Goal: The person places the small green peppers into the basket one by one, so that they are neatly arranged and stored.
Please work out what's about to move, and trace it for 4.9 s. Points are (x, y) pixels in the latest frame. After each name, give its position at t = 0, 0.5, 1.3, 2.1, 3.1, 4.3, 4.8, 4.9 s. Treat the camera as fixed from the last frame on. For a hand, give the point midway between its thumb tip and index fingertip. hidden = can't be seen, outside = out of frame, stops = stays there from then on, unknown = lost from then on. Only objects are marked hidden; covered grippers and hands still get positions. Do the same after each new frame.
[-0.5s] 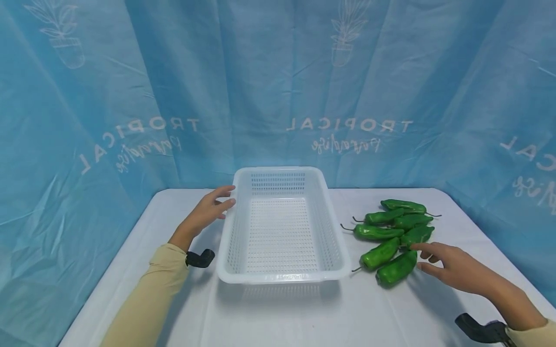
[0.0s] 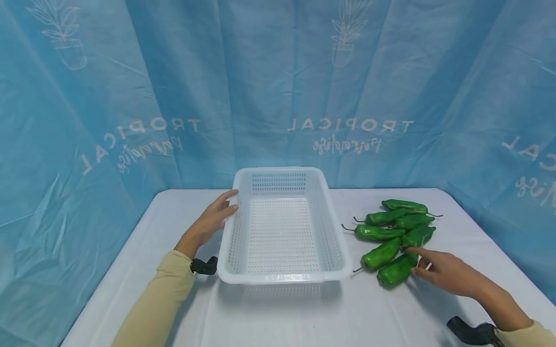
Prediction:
green pepper without a stem: (398, 270) (403, 273) (412, 282) stops
right hand: (409, 261) (401, 258) (401, 269) stops

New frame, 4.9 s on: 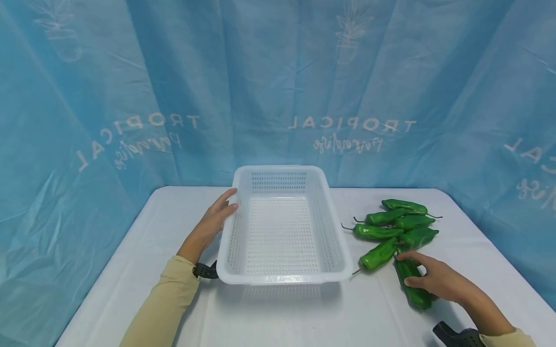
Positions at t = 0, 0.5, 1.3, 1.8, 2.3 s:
green pepper without a stem: (414, 283) (414, 283) (433, 259) (411, 236) (379, 224)
right hand: (400, 270) (400, 270) (416, 248) (397, 231) (370, 229)

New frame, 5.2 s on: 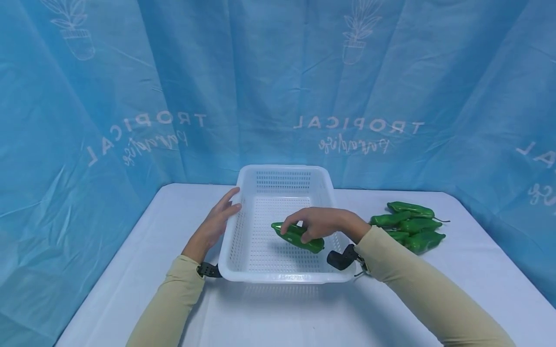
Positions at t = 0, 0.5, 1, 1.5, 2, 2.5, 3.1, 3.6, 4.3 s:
green pepper without a stem: (299, 238) (297, 241) (300, 245) (302, 247) (300, 260) (300, 261) (299, 266) (300, 267) (299, 262)
right hand: (293, 240) (293, 243) (296, 246) (296, 249) (296, 259) (293, 259) (295, 267) (296, 271) (306, 250)

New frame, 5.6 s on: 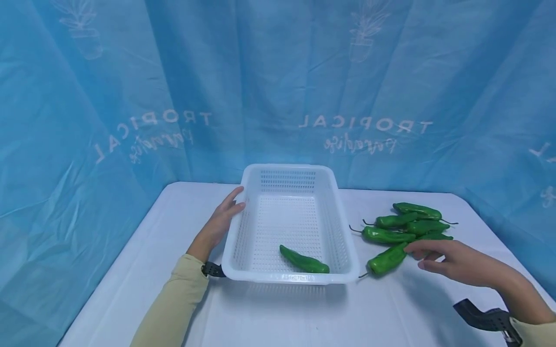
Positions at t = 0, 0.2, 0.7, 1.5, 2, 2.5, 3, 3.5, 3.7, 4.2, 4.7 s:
green pepper with a long stem: (387, 261) (387, 261) (391, 268) (394, 282) (385, 281) (375, 269) stops
right hand: (413, 259) (405, 260) (395, 265) (389, 279) (378, 276) (370, 265) (367, 264) (364, 262) (367, 262) (373, 264) (372, 262)

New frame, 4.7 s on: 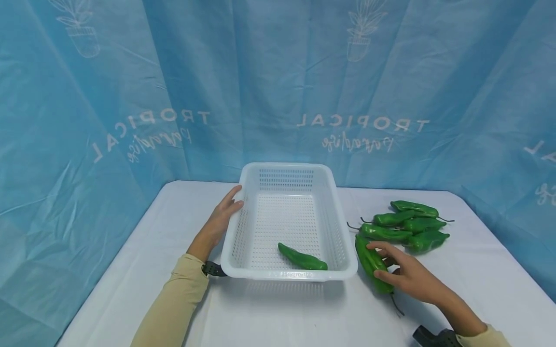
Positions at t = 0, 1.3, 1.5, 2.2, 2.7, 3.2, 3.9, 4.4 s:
green pepper with a long stem: (373, 264) (371, 260) (369, 252) (347, 234) (328, 245) (326, 240) (306, 219) (297, 213)
right hand: (370, 259) (368, 260) (366, 253) (344, 240) (325, 253) (323, 247) (302, 224) (292, 216)

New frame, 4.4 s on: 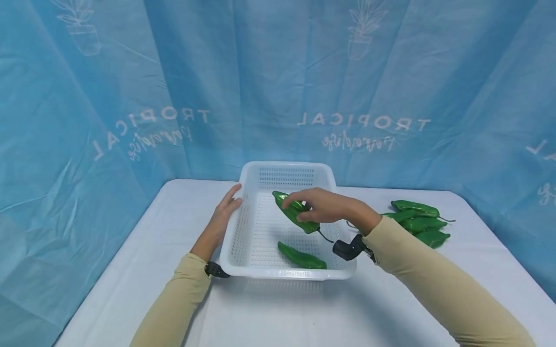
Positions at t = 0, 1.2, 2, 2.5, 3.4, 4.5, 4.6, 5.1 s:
green pepper with a long stem: (296, 212) (299, 218) (294, 226) (292, 221) (287, 235) (288, 245) stops
right hand: (291, 215) (293, 219) (290, 228) (288, 223) (286, 235) (287, 245) (287, 245) (293, 224)

